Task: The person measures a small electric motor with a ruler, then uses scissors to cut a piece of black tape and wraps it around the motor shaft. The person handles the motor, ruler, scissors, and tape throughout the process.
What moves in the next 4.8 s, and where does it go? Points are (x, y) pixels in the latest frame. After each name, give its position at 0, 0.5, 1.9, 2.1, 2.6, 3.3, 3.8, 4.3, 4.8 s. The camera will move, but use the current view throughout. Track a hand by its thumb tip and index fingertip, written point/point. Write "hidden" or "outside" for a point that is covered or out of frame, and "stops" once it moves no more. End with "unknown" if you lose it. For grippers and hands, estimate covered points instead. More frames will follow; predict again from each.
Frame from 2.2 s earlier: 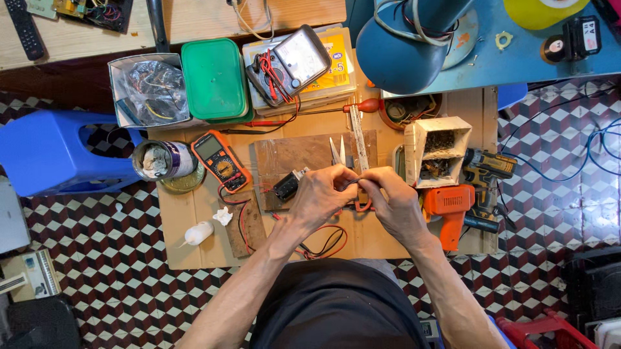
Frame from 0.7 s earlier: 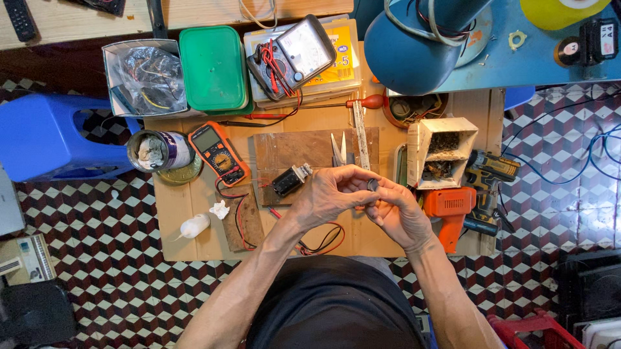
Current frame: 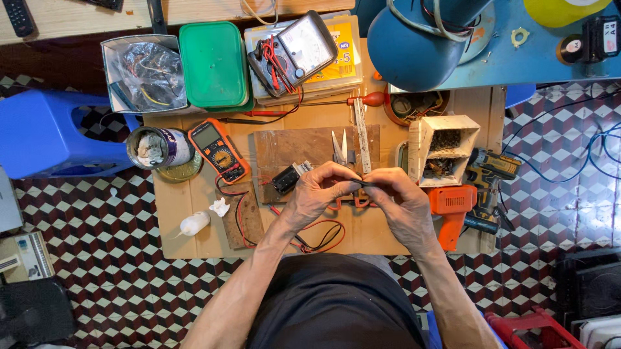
small black electric motor: (290, 177) (290, 177) (290, 177) (290, 177) (290, 177) (303, 172) stops
folded piece of black tape: (362, 182) (355, 193) (359, 217) (358, 224) (316, 212) (327, 171) (310, 172) (310, 175) (309, 177)
left hand: (353, 187)/(356, 179) (347, 198)/(348, 192) (347, 211)/(351, 210) (347, 223)/(349, 224) (313, 207)/(313, 204) (312, 174)/(303, 162) (308, 178)/(302, 164) (304, 173)/(302, 165) (304, 169)/(301, 166)
right hand: (370, 192)/(368, 182) (362, 201)/(360, 194) (371, 232)/(371, 226) (359, 234)/(355, 231) (324, 212)/(320, 211) (332, 177)/(333, 177) (318, 175)/(319, 175) (315, 178)/(316, 179) (314, 176)/(315, 179)

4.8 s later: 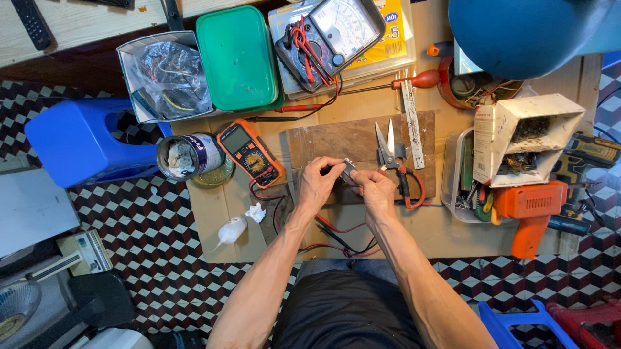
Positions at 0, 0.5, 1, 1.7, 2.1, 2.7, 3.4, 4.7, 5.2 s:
folded piece of black tape: (347, 174) (344, 173) (345, 171) (352, 169) (379, 172) (396, 173) (389, 172) (396, 176) (400, 195)
left hand: (342, 166)/(339, 163) (339, 168)/(336, 163) (340, 163)/(337, 161) (343, 167)/(343, 162) (369, 174)/(380, 166) (391, 175)/(394, 168) (375, 168)/(389, 171) (390, 192)/(390, 181) (383, 197)/(390, 171)
right hand: (353, 172)/(354, 175) (349, 172)/(350, 176) (351, 170)/(352, 175) (358, 177)/(361, 176) (383, 186)/(390, 182) (396, 189)/(406, 180) (395, 184)/(398, 173) (406, 185)/(394, 177) (406, 191)/(388, 185)

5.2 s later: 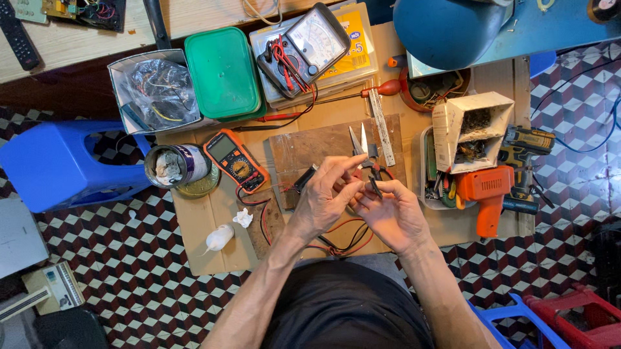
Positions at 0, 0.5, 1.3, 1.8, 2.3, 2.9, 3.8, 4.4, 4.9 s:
folded piece of black tape: (376, 186) (372, 169) (371, 161) (367, 158) (358, 159) (314, 154) (311, 155) (312, 149) (312, 149)
gray-black square piece of tape: (373, 151) (373, 151) (373, 151) (373, 151) (373, 151) (373, 151) (395, 155) (378, 155) (379, 160)
left hand: (360, 186)/(364, 163) (361, 173)/(361, 167) (364, 169)/(361, 156) (358, 168)/(352, 163) (346, 168)/(338, 164) (313, 150)/(307, 148) (309, 156)/(299, 154) (367, 163)/(363, 149) (366, 163)/(365, 165)
right hand: (380, 181)/(364, 178) (393, 167)/(372, 168) (379, 173)/(379, 161) (374, 168)/(380, 163) (365, 174)/(371, 163) (389, 175)/(390, 174) (399, 160)/(393, 166) (389, 161)/(383, 169) (383, 168)/(376, 176)

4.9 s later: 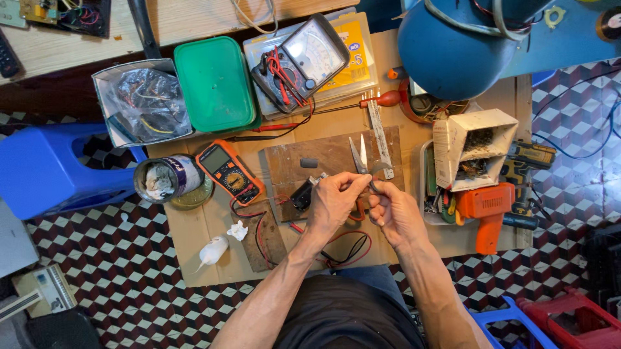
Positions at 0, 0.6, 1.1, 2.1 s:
folded piece of black tape: (309, 163) (309, 163) (309, 163) (354, 188)
gray-black square piece of tape: (377, 173) (376, 159) stops
left hand: (364, 179)/(363, 179) (304, 169)/(303, 157) (308, 167)/(305, 158) (347, 199)/(342, 183)
right hand: (381, 181)/(374, 189) (383, 200)/(379, 198) (375, 207)/(372, 205) (365, 190)/(363, 179)

